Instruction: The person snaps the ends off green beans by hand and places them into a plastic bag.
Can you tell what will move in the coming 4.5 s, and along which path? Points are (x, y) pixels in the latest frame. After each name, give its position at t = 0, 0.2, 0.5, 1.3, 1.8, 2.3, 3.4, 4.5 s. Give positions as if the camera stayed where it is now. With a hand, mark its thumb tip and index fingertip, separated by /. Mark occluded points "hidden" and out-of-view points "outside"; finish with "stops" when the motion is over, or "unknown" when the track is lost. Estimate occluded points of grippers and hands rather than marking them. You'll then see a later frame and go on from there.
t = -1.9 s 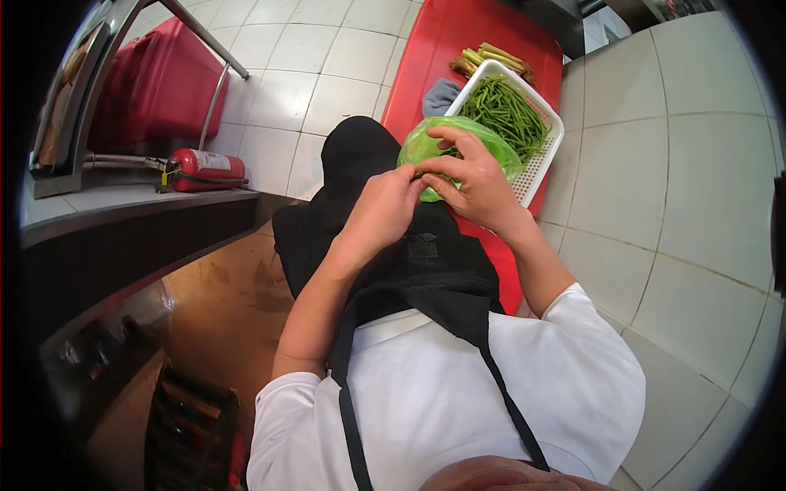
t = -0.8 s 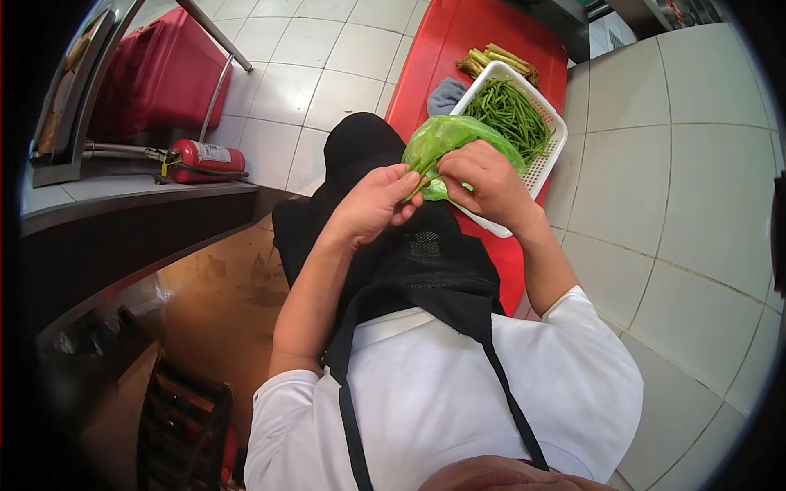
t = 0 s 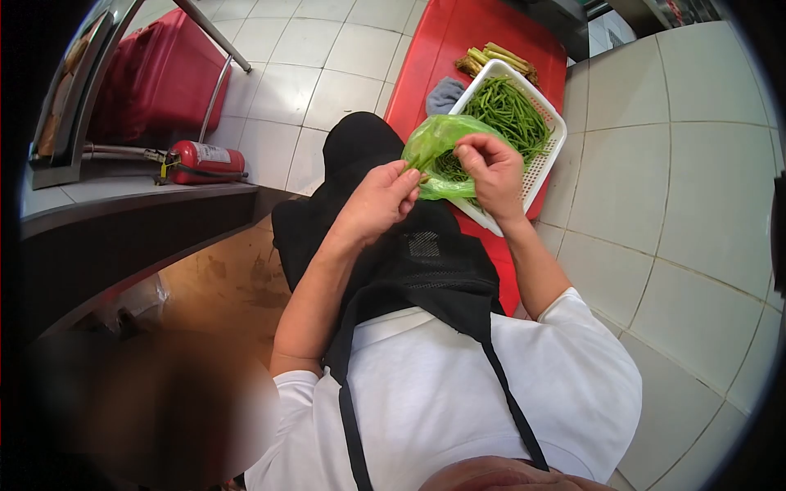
small bunch of green beans: (418, 169) (414, 159) (422, 161) (421, 158) (412, 142) (414, 151) (421, 182) (423, 178)
left hand: (419, 170)/(422, 182) (409, 160)/(416, 173) (420, 166)/(427, 176) (409, 163)/(418, 155) (418, 149)/(433, 135) (417, 158)/(430, 166) (419, 184)/(428, 203) (424, 183)/(418, 187)
right hand: (458, 154)/(459, 147) (476, 153)/(476, 141) (433, 173)/(427, 138) (438, 157)/(433, 150) (433, 153)/(427, 146) (438, 157)/(433, 137) (440, 180)/(435, 173) (437, 181)/(436, 178)

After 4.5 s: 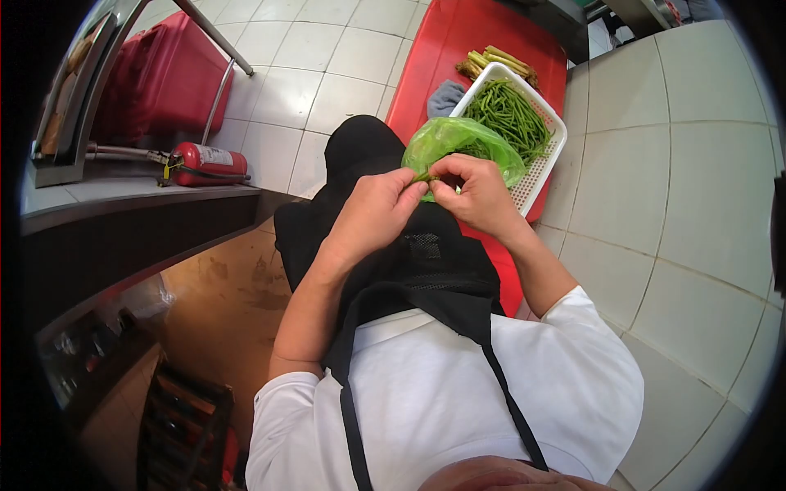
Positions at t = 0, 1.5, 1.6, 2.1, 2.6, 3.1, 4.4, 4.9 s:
small bunch of green beans: (422, 179) (422, 185) (418, 186) (427, 204) (437, 205) (435, 195) (515, 111) hidden
left hand: (423, 184)/(418, 188) (421, 193)/(412, 206) (418, 191)/(410, 206) (428, 209)/(420, 212) (435, 204)/(426, 217) (433, 182)/(434, 201) (433, 177)/(437, 162) (431, 175)/(437, 161)
right hand: (436, 182)/(436, 179) (441, 176)/(435, 175) (454, 169)/(457, 158) (436, 205)/(430, 197) (451, 187)/(446, 185) (445, 203)/(443, 159) (523, 120)/(522, 108) (474, 178)/(464, 170)

